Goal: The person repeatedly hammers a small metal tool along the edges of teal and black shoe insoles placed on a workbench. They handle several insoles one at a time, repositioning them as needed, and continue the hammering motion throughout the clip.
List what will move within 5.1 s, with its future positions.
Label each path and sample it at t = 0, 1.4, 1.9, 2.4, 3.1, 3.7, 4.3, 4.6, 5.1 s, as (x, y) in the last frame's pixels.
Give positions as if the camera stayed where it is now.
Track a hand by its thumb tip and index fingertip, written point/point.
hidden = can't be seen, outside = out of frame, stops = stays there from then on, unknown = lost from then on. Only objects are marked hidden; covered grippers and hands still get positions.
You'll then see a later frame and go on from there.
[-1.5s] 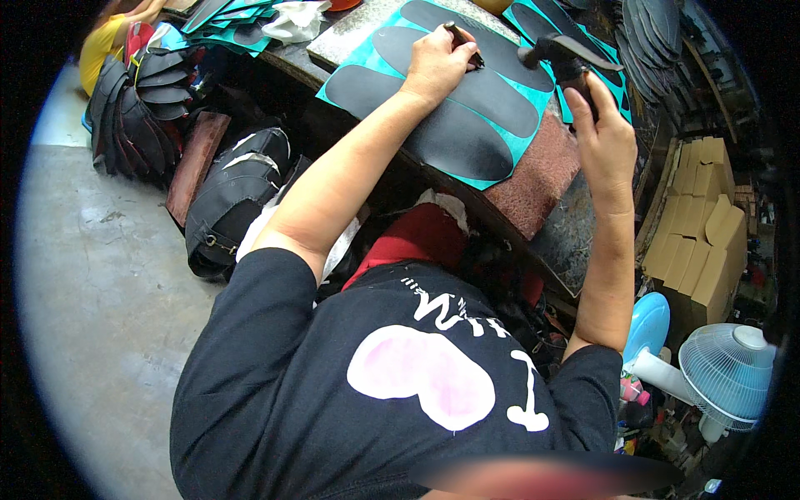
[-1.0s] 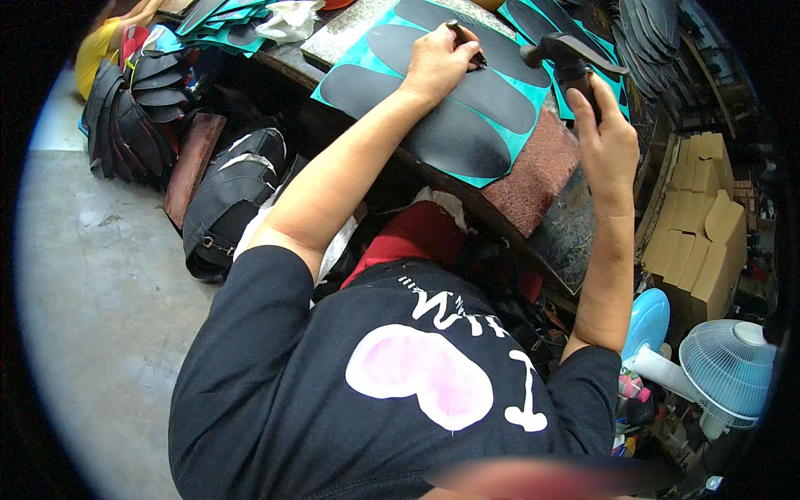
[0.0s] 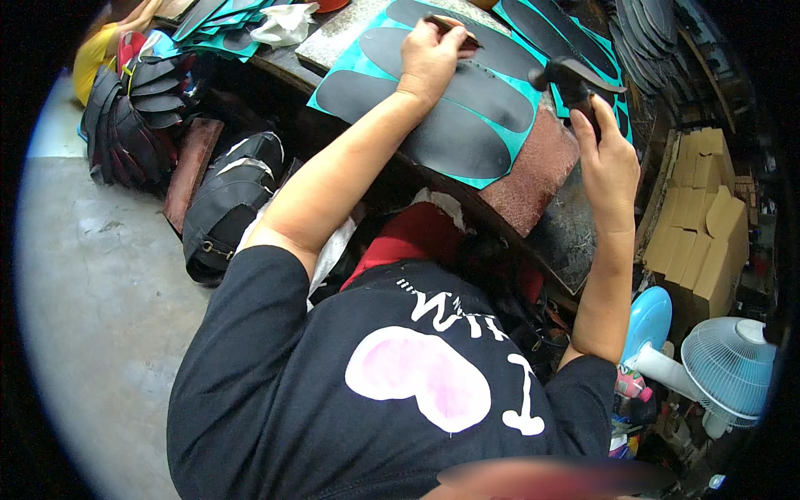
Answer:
claw hammer: (571, 81) (600, 21) (584, 26) (581, 28) (571, 58) (599, 47) (548, 88) (532, 46) (561, 30)
small metal punch: (452, 31) (453, 33) (458, 36) (466, 38) (468, 42) (478, 48) (439, 17) (443, 38) (451, 37)
left hand: (466, 32)/(464, 30) (463, 44)/(457, 36) (468, 47)/(464, 39) (476, 50)/(472, 40) (481, 47)/(479, 43) (489, 55)/(486, 48) (451, 20)/(451, 18) (455, 41)/(452, 39) (464, 40)/(460, 37)
right hand: (571, 113)/(585, 98) (569, 66)/(589, 43) (562, 70)/(580, 45) (564, 75)/(579, 52) (570, 87)/(586, 72) (593, 91)/(606, 70) (551, 112)/(563, 96) (537, 73)/(549, 53) (562, 67)/(573, 45)

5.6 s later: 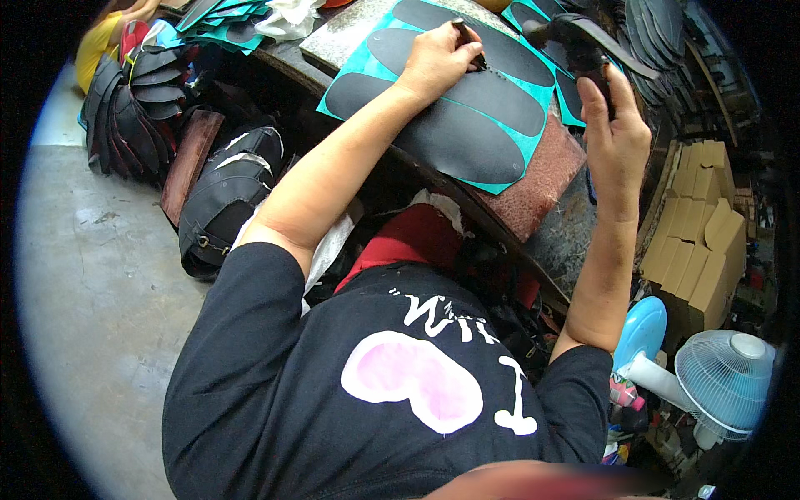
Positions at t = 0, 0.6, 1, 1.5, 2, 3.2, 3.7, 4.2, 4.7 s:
claw hammer: (584, 46) (602, 42) (567, 75) (576, 41) (601, 44) (604, 41) (588, 50) (570, 66) (566, 71)
small metal punch: (469, 43) (484, 50) (445, 23) (488, 51) (481, 44) (462, 38) (470, 45) (459, 42) (488, 50)
left hand: (483, 45)/(478, 44) (493, 57)/(489, 48) (455, 22)/(455, 24) (491, 61)/(485, 48) (493, 57)/(487, 46) (476, 46)/(471, 42) (481, 49)/(478, 48) (474, 42)/(471, 41) (492, 61)/(487, 51)
right hand: (581, 87)/(594, 66) (590, 87)/(602, 66) (565, 101)/(579, 87) (565, 81)/(582, 63) (577, 86)/(597, 66) (601, 85)/(612, 64) (586, 90)/(599, 69) (567, 96)/(583, 79) (565, 95)/(577, 88)

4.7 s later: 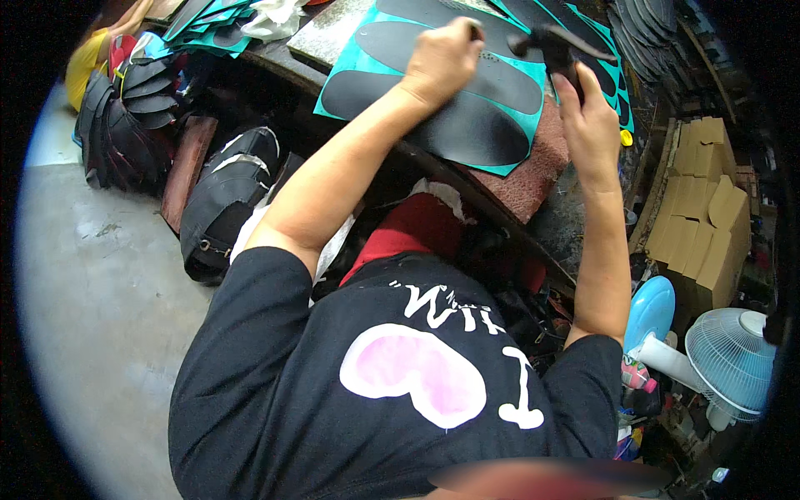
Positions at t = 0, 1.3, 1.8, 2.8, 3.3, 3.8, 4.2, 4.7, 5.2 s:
claw hammer: (556, 49) (573, 136) (565, 96) (521, 26) (527, 29) (535, 38) (580, 26) (580, 35) (547, 35)
small metal punch: (476, 34) outside (410, 18) (452, 21) (468, 32) (477, 40) (473, 34) (489, 40) (420, 19)
teal sheet with black insoles: (442, 77) (483, 42) (481, 45) stops
left hand: (481, 45)/(475, 34) outside (423, 17)/(422, 18) (457, 30)/(452, 21) (466, 35)/(459, 28) (480, 48)/(475, 40) (482, 43)/(477, 34) (495, 54)/(488, 44) (432, 22)/(427, 20)
right hand: (557, 73)/(569, 65) (576, 163)/(584, 152) (575, 124)/(581, 103) (527, 52)/(540, 36) (532, 57)/(545, 38) (537, 63)/(550, 48) (571, 68)/(588, 48) (569, 72)/(581, 49) (556, 62)/(565, 44)

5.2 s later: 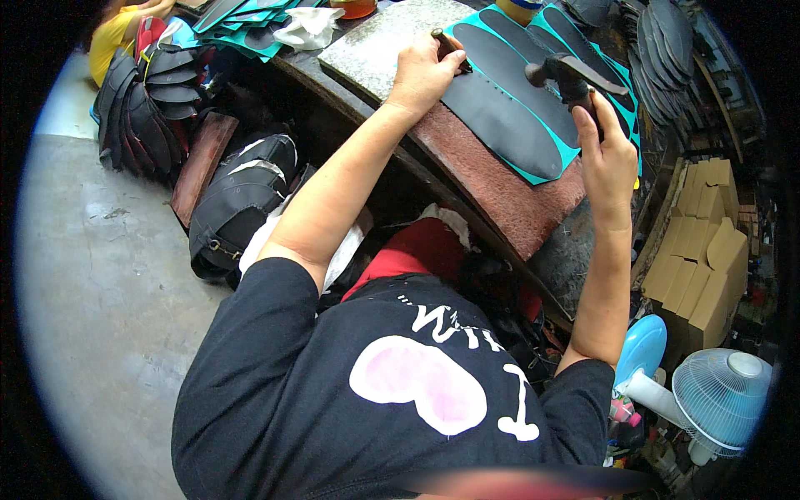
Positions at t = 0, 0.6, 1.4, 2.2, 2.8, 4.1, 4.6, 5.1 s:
claw hammer: (571, 81) (566, 78) (615, 81) (596, 96) (582, 100) (575, 85) (578, 93) (571, 92)
small metal punch: (450, 49) (455, 49) (488, 62) (483, 64) (452, 42) (469, 58) (486, 65) (495, 71)
left hand: (462, 53)/(457, 51) (475, 55)/(473, 52) (499, 76)/(493, 66) (500, 70)/(494, 67) (470, 45)/(466, 43) (481, 61)/(478, 58) (499, 75)/(495, 65) (504, 75)/(499, 70)
right hand: (576, 109)/(587, 91) (568, 105)/(582, 87) (596, 120)/(608, 100) (595, 127)/(608, 108) (586, 128)/(597, 110) (579, 111)/(593, 96) (582, 120)/(597, 105) (573, 119)/(584, 103)

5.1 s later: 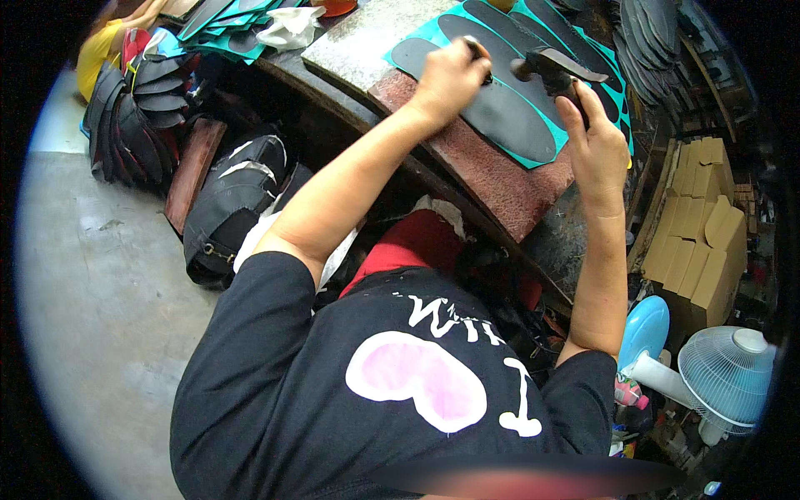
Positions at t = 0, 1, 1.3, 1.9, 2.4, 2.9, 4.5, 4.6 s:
claw hammer: (555, 72) (597, 48) (555, 68) (561, 80) (615, 34) (590, 62) (572, 225) (572, 225)
small metal punch: (478, 57) (456, 50) (480, 56) (469, 54) (449, 49) (458, 51) (425, 32) (432, 28)
teal sheet with black insoles: (496, 80) (496, 80) (496, 80) (496, 80) (496, 80) (496, 80) (507, 83) (512, 82)
left hand: (488, 61)/(482, 56) (471, 56)/(465, 52) (486, 65)/(478, 56) (481, 56)/(475, 50) (463, 53)/(458, 51) (472, 55)/(469, 54) (439, 37)/(436, 33) (454, 37)/(450, 32)
right hand: (559, 99)/(569, 83) (601, 93)/(611, 66) (554, 95)/(564, 83) (562, 103)/(576, 89) (612, 89)/(618, 59) (593, 98)/(603, 79) (575, 245)/(585, 218) (573, 244)/(583, 217)

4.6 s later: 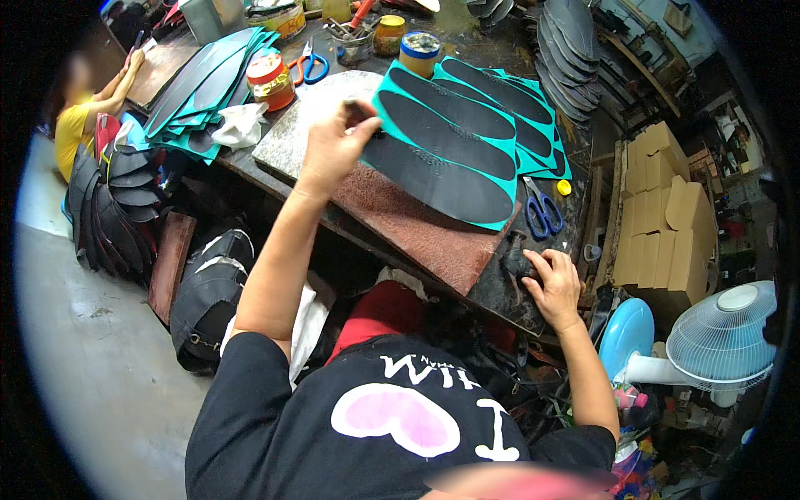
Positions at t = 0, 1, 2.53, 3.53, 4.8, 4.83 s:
claw hammer: (518, 262) (518, 262) (518, 262) (518, 262) (507, 166) (507, 167)
small metal punch: (358, 115) (178, 84) hidden (577, 167) (350, 114) (350, 113)
teal sheet with black insoles: (440, 146) (502, 99) stops
teal sheet with black insoles: (202, 76) (213, 72) (211, 109) (403, 163) (409, 191) (409, 192)
left hand: (378, 120)/(374, 115) (195, 82)/(188, 87) outside (572, 181)/(574, 173) (358, 112)/(354, 111) (359, 112)/(355, 111)
right hand: (528, 281)/(531, 254) (527, 276)/(534, 251) (531, 278)/(533, 249) (527, 281)/(535, 254) (506, 194)/(504, 192) (507, 199)/(505, 196)

